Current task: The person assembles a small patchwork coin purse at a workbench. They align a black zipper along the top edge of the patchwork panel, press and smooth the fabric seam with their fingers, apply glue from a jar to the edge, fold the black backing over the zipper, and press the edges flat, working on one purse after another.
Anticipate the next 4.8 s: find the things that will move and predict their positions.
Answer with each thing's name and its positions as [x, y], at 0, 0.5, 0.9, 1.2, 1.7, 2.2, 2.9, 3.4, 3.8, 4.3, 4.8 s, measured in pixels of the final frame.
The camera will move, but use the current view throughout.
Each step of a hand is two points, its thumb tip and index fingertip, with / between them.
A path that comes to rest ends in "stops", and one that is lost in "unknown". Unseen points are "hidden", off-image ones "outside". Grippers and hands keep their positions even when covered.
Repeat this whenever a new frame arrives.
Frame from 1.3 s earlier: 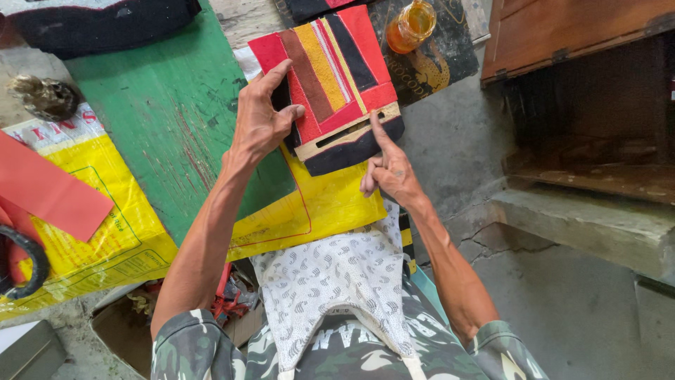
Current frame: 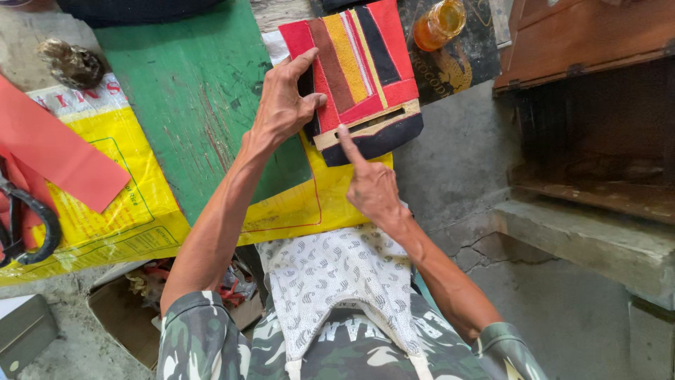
red patchwork purse with tan strip and black flap: [355, 81] [355, 81] [355, 81] [355, 81] [355, 81] [355, 81] [357, 82] [355, 78] [342, 53] [344, 118] [357, 150]
left hand: [323, 97]/[313, 47] [323, 98]/[314, 47] [324, 98]/[315, 47] [324, 99]/[315, 47] [324, 97]/[315, 47] [335, 55]/outside [347, 68]/[347, 7] [344, 46]/[349, 8] [302, 56]/[316, 8] [334, 163]/[318, 140] [329, 182]/[321, 164]
right hand: [363, 174]/[348, 124] [364, 174]/[333, 134] [363, 171]/[335, 138] [408, 143]/[403, 101] [359, 173]/[332, 131] [359, 180]/[334, 137] [353, 185]/[335, 131] [455, 84]/[444, 67] [468, 47]/[444, 25] [488, 46]/[469, 18] [509, 58]/[486, 39]

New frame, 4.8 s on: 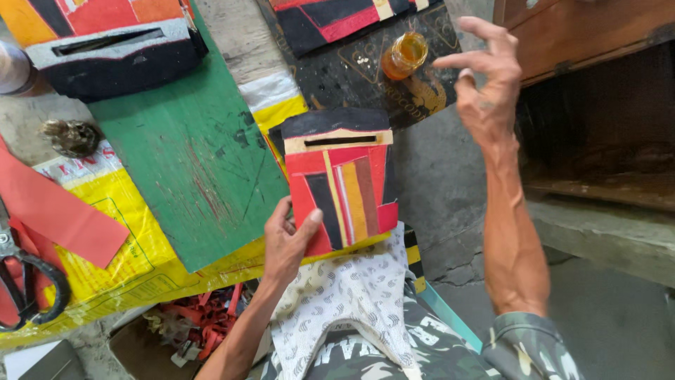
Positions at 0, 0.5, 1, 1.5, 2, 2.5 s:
left hand: [315, 215]/[308, 197] [322, 208]/[332, 205] stops
right hand: [469, 82]/[444, 68] [384, 191]/[391, 137] [376, 187]/[381, 132] [377, 182]/[383, 128] [368, 187]/[366, 134] [356, 188]/[343, 138]

